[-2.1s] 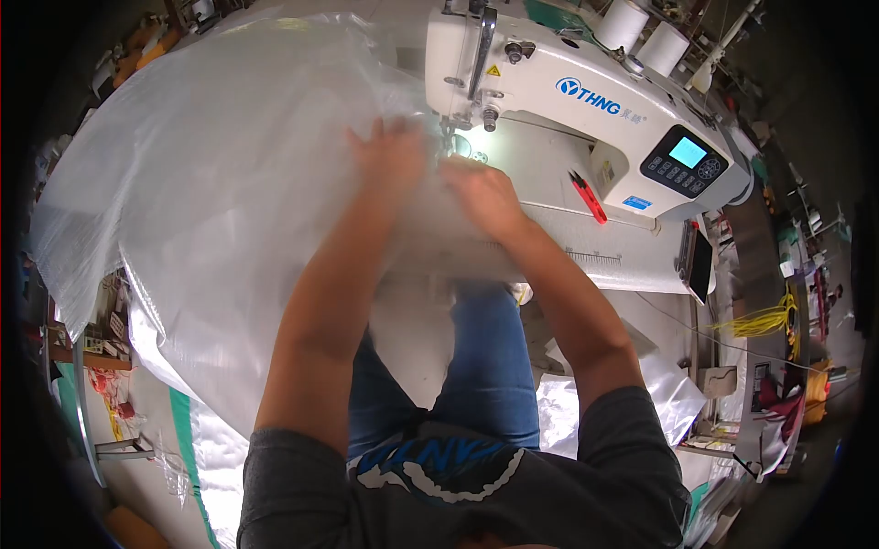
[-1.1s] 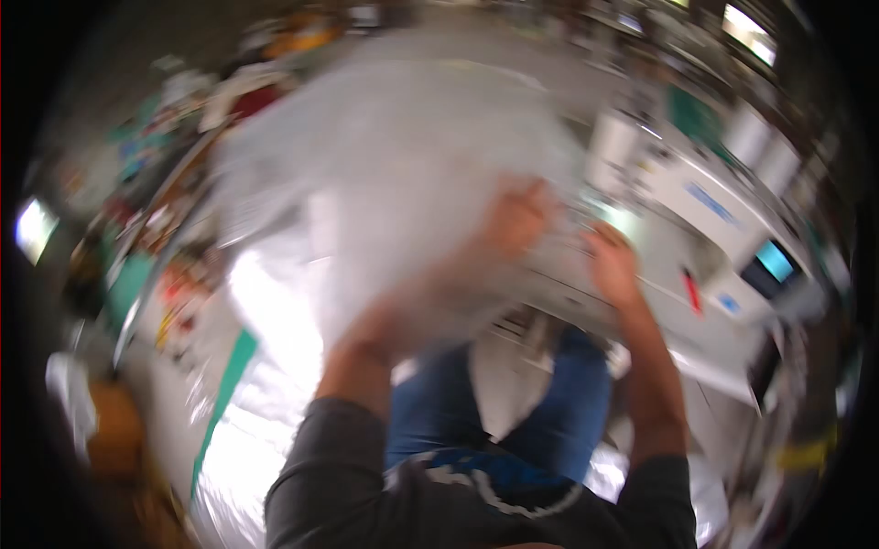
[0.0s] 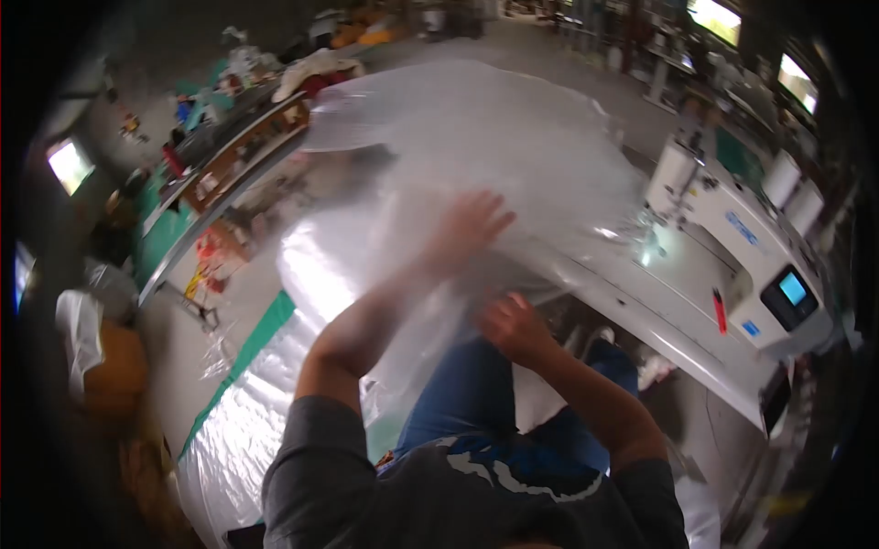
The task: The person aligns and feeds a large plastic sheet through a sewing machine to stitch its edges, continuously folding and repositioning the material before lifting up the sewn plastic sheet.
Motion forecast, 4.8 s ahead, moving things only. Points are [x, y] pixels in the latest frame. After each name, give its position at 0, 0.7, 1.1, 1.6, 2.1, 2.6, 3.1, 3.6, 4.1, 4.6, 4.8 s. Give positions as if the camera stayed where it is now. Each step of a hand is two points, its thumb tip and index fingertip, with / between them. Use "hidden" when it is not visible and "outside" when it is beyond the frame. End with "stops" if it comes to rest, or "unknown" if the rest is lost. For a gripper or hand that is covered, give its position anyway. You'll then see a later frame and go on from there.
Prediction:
large translucent plastic sheet: [474, 185] [458, 197] [473, 193] [444, 145] [459, 226] [498, 238] [479, 219] [489, 195] [500, 173] [524, 230] [537, 244]
left hand: [494, 239]/[513, 215] [558, 406]/[568, 397] [513, 347]/[512, 337] [470, 426]/[477, 420] [403, 429]/[413, 427] [458, 357]/[459, 343] [386, 284]/[387, 254] [378, 195]/[353, 157] [378, 374]/[377, 373] [364, 415]/[375, 414] [411, 458]/[459, 419]
right hand: [492, 329]/[487, 322] [511, 317]/[504, 311] [523, 319]/[514, 314] [499, 294]/[494, 287] [488, 345]/[492, 343] [530, 411]/[535, 405] [513, 303]/[513, 265] [470, 228]/[464, 187] [467, 178]/[477, 146] [549, 305]/[530, 292] [593, 294]/[578, 288]

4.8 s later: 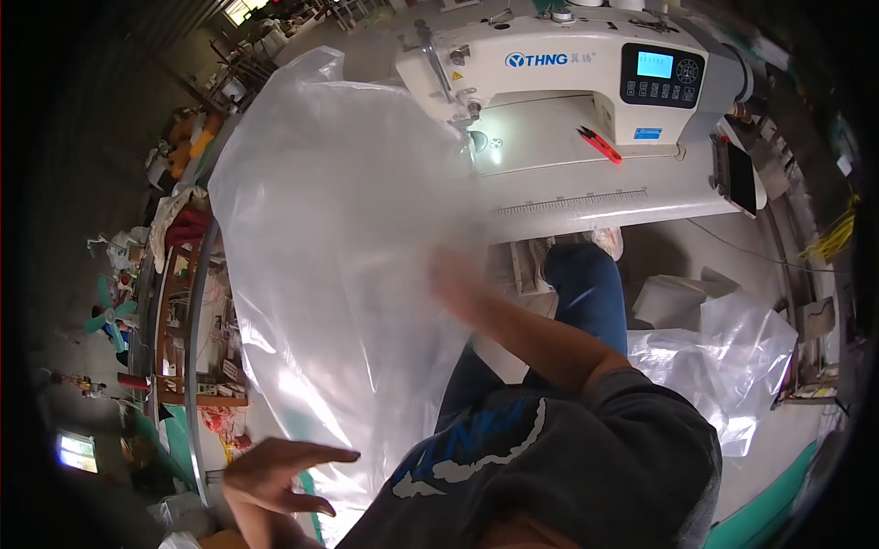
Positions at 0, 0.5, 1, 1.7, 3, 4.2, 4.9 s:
large translucent plastic sheet: [350, 254] [348, 248] [359, 272] [372, 282] [370, 284] [372, 287] [367, 280]
left hand: [344, 502]/[359, 453] [376, 227]/[368, 204] [453, 350]/[432, 322] [441, 357]/[442, 351] [450, 370]/[456, 366] [481, 365]/[478, 369] [471, 302]/[464, 309]
right hand: [434, 248]/[419, 253] [450, 261]/[447, 280] [444, 368]/[441, 354] [470, 399]/[454, 391] [444, 427]/[447, 424] [475, 333]/[481, 346] [487, 289]/[475, 276]

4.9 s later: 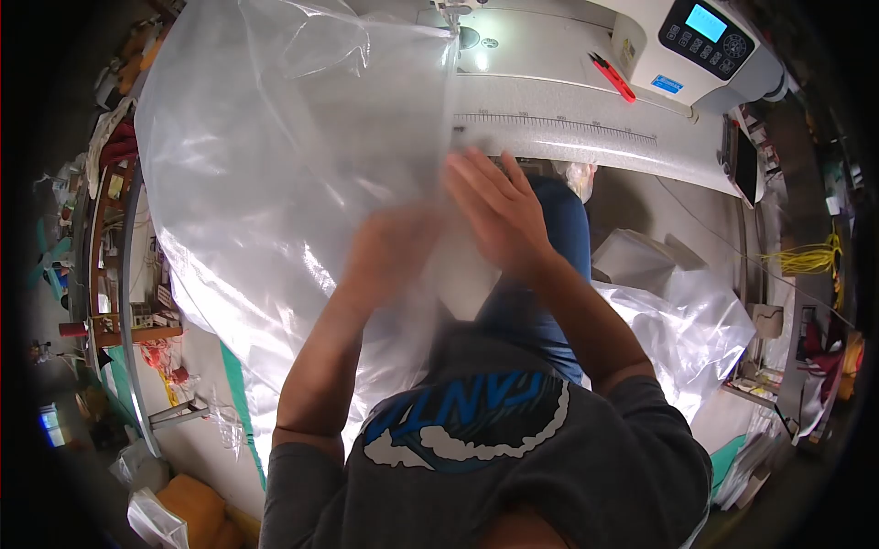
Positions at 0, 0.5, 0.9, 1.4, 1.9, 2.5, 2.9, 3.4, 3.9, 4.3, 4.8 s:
large translucent plastic sheet: [302, 185] [293, 145] [286, 134] [288, 133] [291, 103] [277, 100] [290, 180] [299, 220] [305, 236] [305, 228] [304, 208]
left hand: [439, 224]/[427, 233] [440, 106]/[447, 85] [444, 56]/[444, 36] [448, 71]/[441, 46] [430, 12]/outside [416, 17]/[417, 18] [331, 291]/[334, 284] [367, 332]/[364, 322] [399, 354]/[398, 350] [403, 363]/[403, 353] [416, 379]/[415, 380]
right hand: [462, 211]/[449, 191] [462, 197]/[453, 181] [450, 204]/[444, 185] [460, 173]/[446, 158] [462, 84]/[442, 70] [467, 66]/[445, 46] [442, 251]/[433, 235] [383, 376]/[373, 370] [398, 404]/[393, 402] [392, 403]/[385, 400] [419, 212]/[407, 202]

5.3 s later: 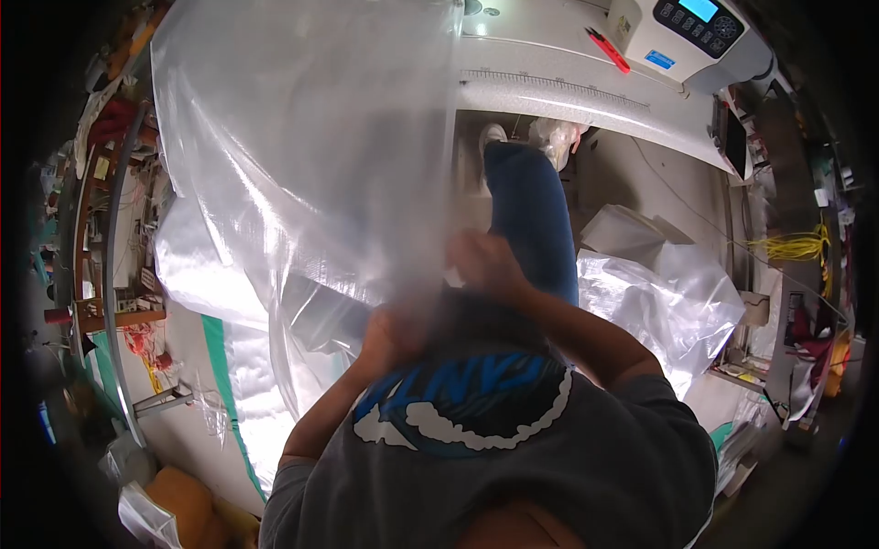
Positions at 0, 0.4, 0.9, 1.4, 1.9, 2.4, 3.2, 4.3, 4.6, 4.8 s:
large translucent plastic sheet: [316, 158] [312, 151] [300, 131] [254, 137] [255, 139] [268, 131] [270, 121] stops
left hand: [427, 311]/[422, 316] [435, 263]/[422, 270] [430, 243]/[427, 249] [432, 242]/[425, 257] [425, 215]/[413, 219] [449, 107]/[450, 83] [438, 69]/[441, 61] [451, 88]/[453, 79] stops
right hand: [448, 252]/[446, 253] [427, 282]/[433, 290] [445, 223]/[431, 209] [435, 216]/[424, 204] [443, 220]/[438, 211] [442, 224]/[431, 209] [439, 217]/[431, 207] [449, 219]/[439, 210] stops

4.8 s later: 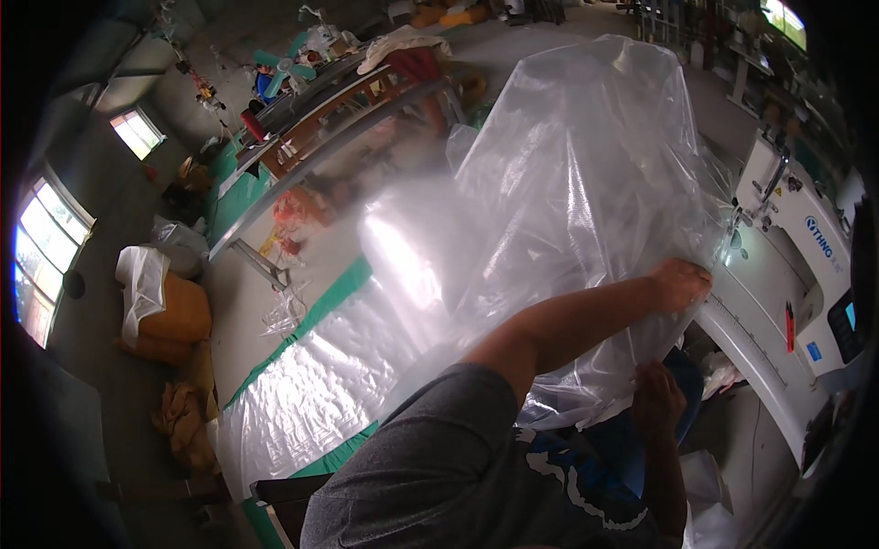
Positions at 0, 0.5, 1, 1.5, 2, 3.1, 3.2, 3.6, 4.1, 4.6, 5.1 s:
large translucent plastic sheet: [591, 220] [616, 225] [620, 215] [620, 197] [613, 178] [634, 240] [637, 239] [647, 234] [649, 234] [651, 235] [628, 228]
left hand: [696, 298]/[701, 292] [694, 292]/[709, 287] [700, 290]/[703, 281] [717, 225]/[717, 223] [718, 187]/[720, 182] [629, 385]/[639, 382] [662, 334]/[673, 327] [696, 298]/[702, 297] [699, 300]/[694, 299] [718, 304]/[710, 309] [688, 306]/[679, 308]
right hand: [641, 379]/[640, 371] [645, 382]/[647, 373] [652, 367]/[656, 356] [687, 316]/[688, 303] [725, 263]/[723, 249] [648, 377]/[650, 374] [654, 380]/[656, 374] [687, 383]/[691, 376] [687, 397]/[688, 384] [703, 368]/[714, 348] [701, 318]/[695, 311]

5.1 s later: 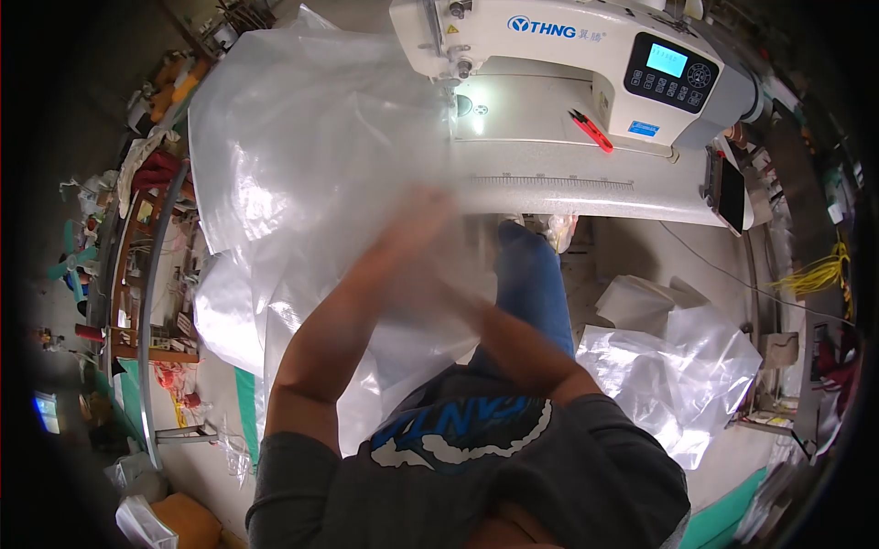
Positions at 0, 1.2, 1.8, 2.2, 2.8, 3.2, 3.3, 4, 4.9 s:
large translucent plastic sheet: [323, 199] [324, 206] [321, 198] [316, 194] [310, 176] [312, 163] [315, 163] [302, 187] [303, 180]
red thread snips: [592, 132] [592, 132] [592, 132] [592, 132] [592, 132] [592, 132] [592, 132] [580, 132] [575, 138]
left hand: [447, 204]/[443, 212] [459, 218]/[459, 221] [439, 192]/[441, 176] [431, 138]/[433, 127] [435, 102]/[433, 102] [461, 139]/[447, 120] [447, 147]/[446, 126] [421, 138]/[432, 128] [420, 115]/[417, 103]
right hand: [457, 211]/[449, 208] [476, 217]/[467, 206] [454, 215]/[451, 202] [443, 162]/[444, 152] [465, 118]/[456, 109] [474, 71]/[474, 79] [474, 71]/[475, 80] [552, 124]/[553, 117] [564, 138]/[569, 131]

